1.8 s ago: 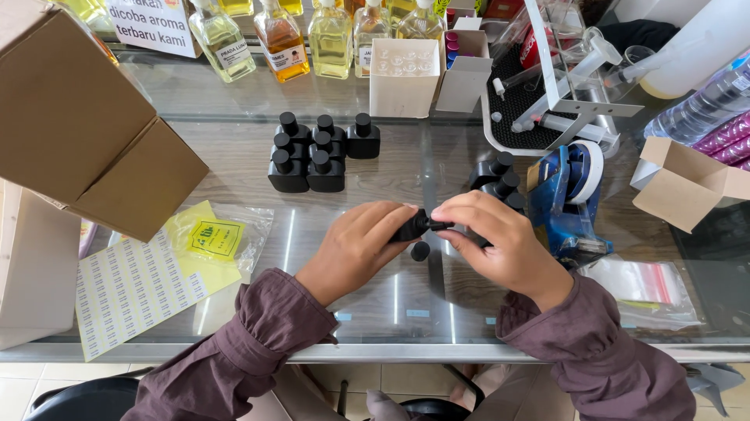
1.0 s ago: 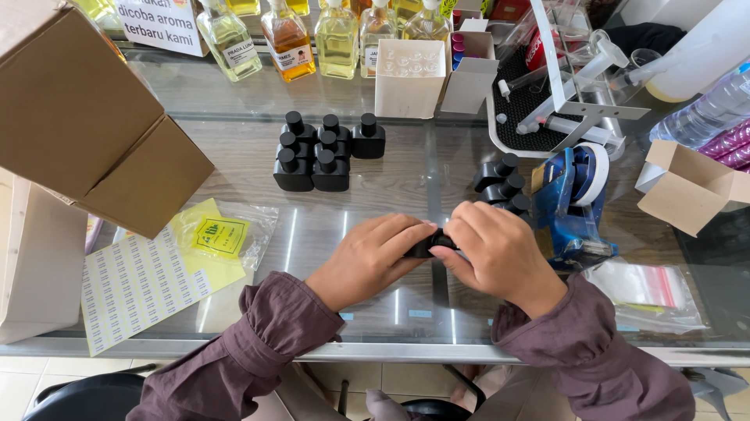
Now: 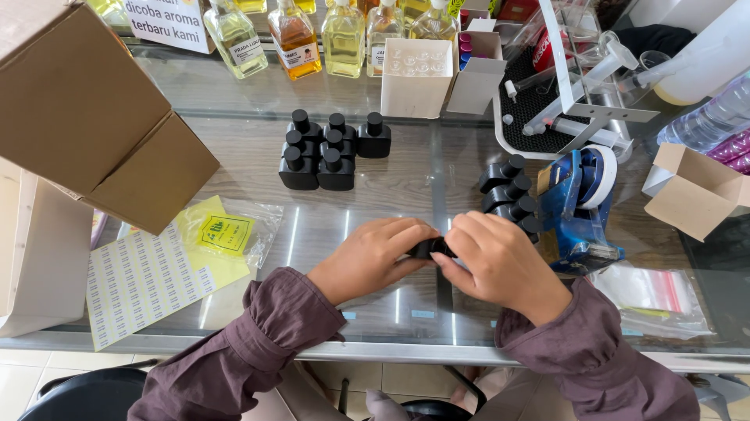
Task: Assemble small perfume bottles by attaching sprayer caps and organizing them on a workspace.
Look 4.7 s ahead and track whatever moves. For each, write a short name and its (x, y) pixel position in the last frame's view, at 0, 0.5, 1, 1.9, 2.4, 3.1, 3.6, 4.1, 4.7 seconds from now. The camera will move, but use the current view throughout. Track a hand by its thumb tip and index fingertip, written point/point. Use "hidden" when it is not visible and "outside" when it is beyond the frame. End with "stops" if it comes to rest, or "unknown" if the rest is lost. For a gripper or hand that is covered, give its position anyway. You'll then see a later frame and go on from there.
small black perfume bottle: (422, 248) (428, 232) (410, 220) (424, 240) (420, 236) (383, 168) (373, 162) stops
black sprayer pump: (444, 246) (452, 233) (429, 200) hidden hidden hidden hidden hidden hidden
round black bottle cap: (433, 252) (433, 252) (469, 215) (439, 219) (432, 221) (391, 153) (375, 152) (372, 139) (372, 139)
left hand: (428, 258)/(433, 236) (430, 240)/(436, 218) (428, 234)/(422, 193) (439, 248)/(436, 214) (436, 249)/(428, 210) (284, 147)/(262, 118) (289, 141)/(275, 121) (294, 145)/(287, 132) (334, 171)/(341, 168)
right hand: (432, 256)/(456, 249) (447, 247)/(451, 242) (462, 222)/(475, 197) (415, 281)/(441, 199) (418, 248)/(436, 200) (397, 175)/(408, 143) (392, 169)/(394, 148) (394, 171)/(398, 145) (517, 249)/(527, 208)

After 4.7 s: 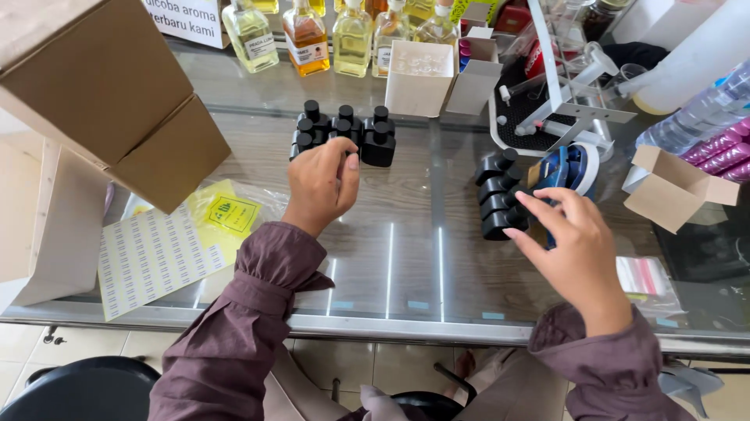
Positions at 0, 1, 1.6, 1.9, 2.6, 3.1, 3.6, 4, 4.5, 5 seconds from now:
small black perfume bottle: (503, 225) (414, 224) (394, 215) (381, 187) (420, 231) (411, 220) (405, 206) (394, 189) (399, 194) (408, 197)
black sprayer pump: hidden hidden (413, 202) (386, 164) (420, 184) (452, 203) (492, 189) (485, 181) (471, 192) (500, 186)
round black bottle cap: (517, 214) (439, 209) (513, 155) (427, 222) hidden hidden (432, 221) stops
left hand: (350, 156)/(355, 154) (431, 251)/(422, 218) (416, 232)/(392, 199) (391, 185)/(378, 172) (442, 244)/(433, 218) (428, 226)/(423, 202) (423, 214)/(412, 190) (411, 199)/(395, 172) (419, 204)/(402, 177) (423, 207)/(411, 179)
right hand: (512, 232)/(521, 194) (421, 214)/(437, 210) (511, 155)/(518, 171) (426, 231)/(427, 213) (439, 202)/(462, 235) (454, 213)/(444, 199) (476, 184)/(477, 183) (484, 186)/(478, 173) (480, 177)/(459, 189) (500, 184)/(500, 176)

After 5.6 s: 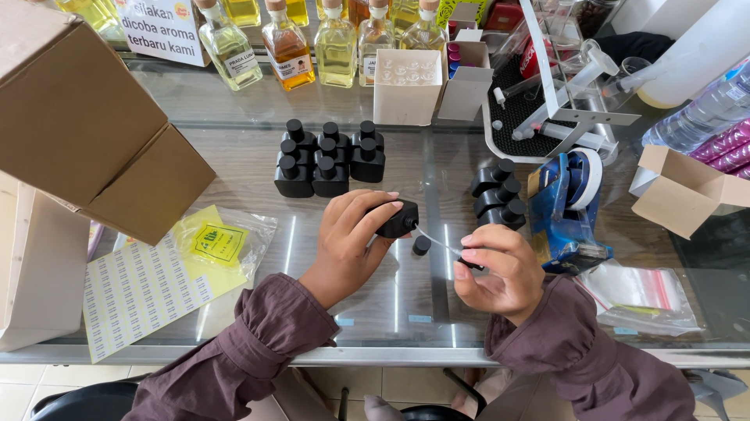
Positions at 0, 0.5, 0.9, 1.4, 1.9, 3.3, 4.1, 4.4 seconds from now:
small black perfume bottle: (396, 219) (403, 231) (409, 236) (403, 230) (410, 236) (422, 260) (404, 233) (409, 245)
black sprayer pump: (470, 261) (429, 235) (436, 241) (432, 230) (436, 231) hidden (424, 219) hidden
round black bottle cap: (421, 246) (421, 246) (421, 246) (421, 246) hidden hidden (458, 217) (435, 227)
left hand: (404, 224)/(400, 204) (409, 232)/(412, 219) (420, 244)/(417, 227) (412, 237)/(411, 218) (423, 248)/(418, 221) (435, 272)/(429, 246) (417, 241)/(408, 215) (425, 254)/(418, 229)
right hand: (458, 259)/(466, 251) (425, 238)/(423, 235) (447, 241)/(456, 264) (431, 232)/(431, 219) (435, 231)/(440, 229) (438, 252)/(460, 267) (454, 219)/(457, 197) (436, 227)/(432, 206)

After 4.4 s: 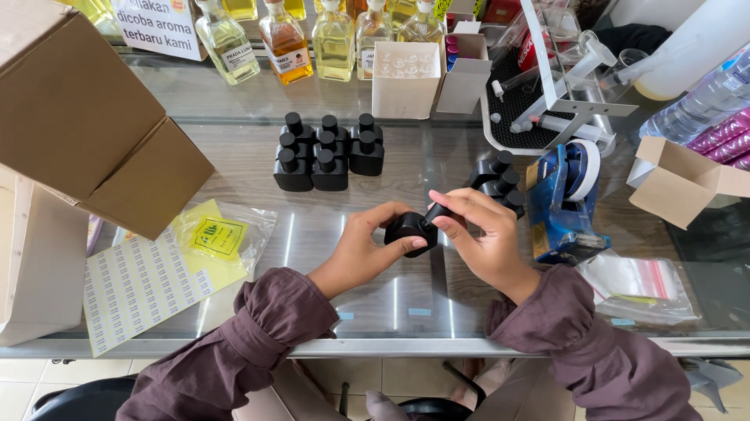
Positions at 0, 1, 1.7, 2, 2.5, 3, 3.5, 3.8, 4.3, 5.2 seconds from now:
small black perfume bottle: (410, 233) (394, 200) (367, 178) stops
round black bottle cap: (436, 213) (403, 184) (371, 162) (375, 158) (367, 158) stops
small black perfume bottle: (510, 206) (510, 206) (510, 206) (510, 206) (510, 206) (497, 212) (482, 239) (446, 249) (434, 236) (406, 205)
round black bottle cap: (514, 200) (514, 200) (514, 200) (514, 200) (514, 200) (515, 200) (502, 224) (471, 227) (467, 222) (436, 239)
left hand: (426, 242)/(419, 217) (319, 174)/(327, 164) (262, 168)/(282, 168) (261, 171)/(283, 165) (271, 176)/(286, 167) (448, 227)/(440, 218) (472, 263)/(471, 211) (468, 260)/(465, 235) (464, 251)/(465, 220) (425, 208)/(423, 185)
right hand: (437, 214)/(433, 193) (403, 202)/(416, 158) (364, 202)/(401, 131) (364, 196)/(389, 134) (391, 211)/(401, 140) (502, 205)/(525, 198) (497, 232)/(501, 220) (460, 232)/(457, 220) (456, 228)/(456, 217) (431, 250)/(444, 223)

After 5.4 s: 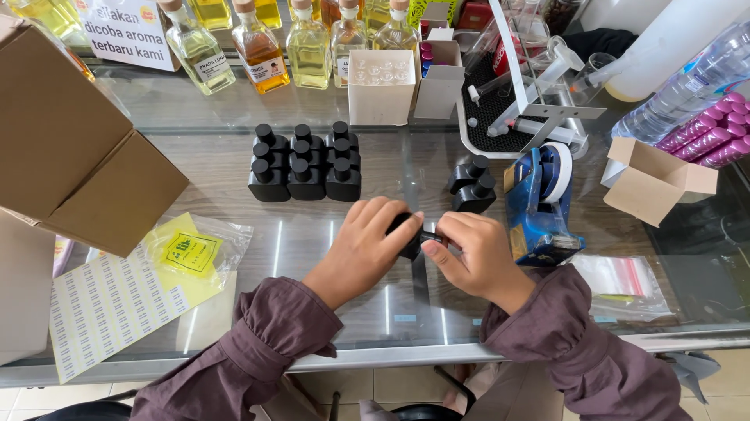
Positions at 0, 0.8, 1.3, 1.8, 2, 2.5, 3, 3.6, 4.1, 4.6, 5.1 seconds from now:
small black perfume bottle: (407, 235) (400, 257) (381, 230) (381, 213) (385, 224) (373, 216) (372, 203) (375, 208) (382, 213) (398, 233) (406, 241)
black sprayer pump: (431, 237) (434, 250) (459, 219) (479, 209) (474, 219) (469, 215) (452, 223) (460, 220) (458, 221) (423, 232) (434, 243)
left hand: (406, 225)/(419, 219) (419, 281)/(419, 261) (406, 254)/(403, 236) (395, 209)/(398, 192) (391, 212)/(400, 205) (401, 217)/(386, 192) (395, 200)/(387, 180) (406, 220)/(397, 191) (406, 225)/(400, 197) (414, 245)/(417, 218) (408, 248)/(421, 226)
right hand: (423, 244)/(441, 248) (426, 257)/(426, 238) (450, 225)/(449, 215) (490, 186)/(470, 208) (481, 191)/(464, 220) (476, 194)/(460, 213) (452, 232)/(460, 219) (454, 220)/(449, 227) (456, 220)/(448, 227) (429, 237)/(425, 238) (453, 249)/(447, 246)

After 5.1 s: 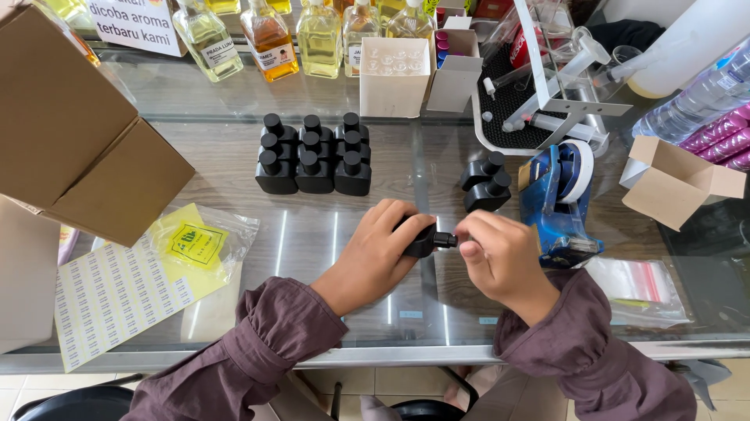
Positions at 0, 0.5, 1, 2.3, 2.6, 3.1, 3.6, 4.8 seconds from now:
small black perfume bottle: (417, 237) (422, 250) (385, 205) (415, 239) (410, 221) (391, 151) (381, 146) (381, 146)
black sprayer pump: (445, 240) (448, 254) (402, 183) hidden hidden hidden hidden hidden
round black bottle cap: (423, 245) (422, 246) (422, 246) (432, 214) (432, 206) (398, 135) (382, 131) (382, 131)
small black perfume bottle: (487, 194) (487, 194) (487, 194) (487, 194) (487, 194) (487, 194) (487, 194) (411, 250)
left hand: (418, 244)/(432, 222) (423, 254)/(438, 237) (410, 210)/(392, 183) (421, 225)/(425, 225) (415, 230)/(390, 207) (347, 192)/(353, 203) (378, 225)/(379, 229) (416, 235)/(436, 239)
right hand: (466, 247)/(458, 243) (442, 255)/(462, 267) (418, 251)/(421, 236) (436, 228)/(431, 194) (417, 232)/(429, 178) (397, 159)/(403, 117) (470, 152)/(471, 137) (415, 238)/(418, 233)

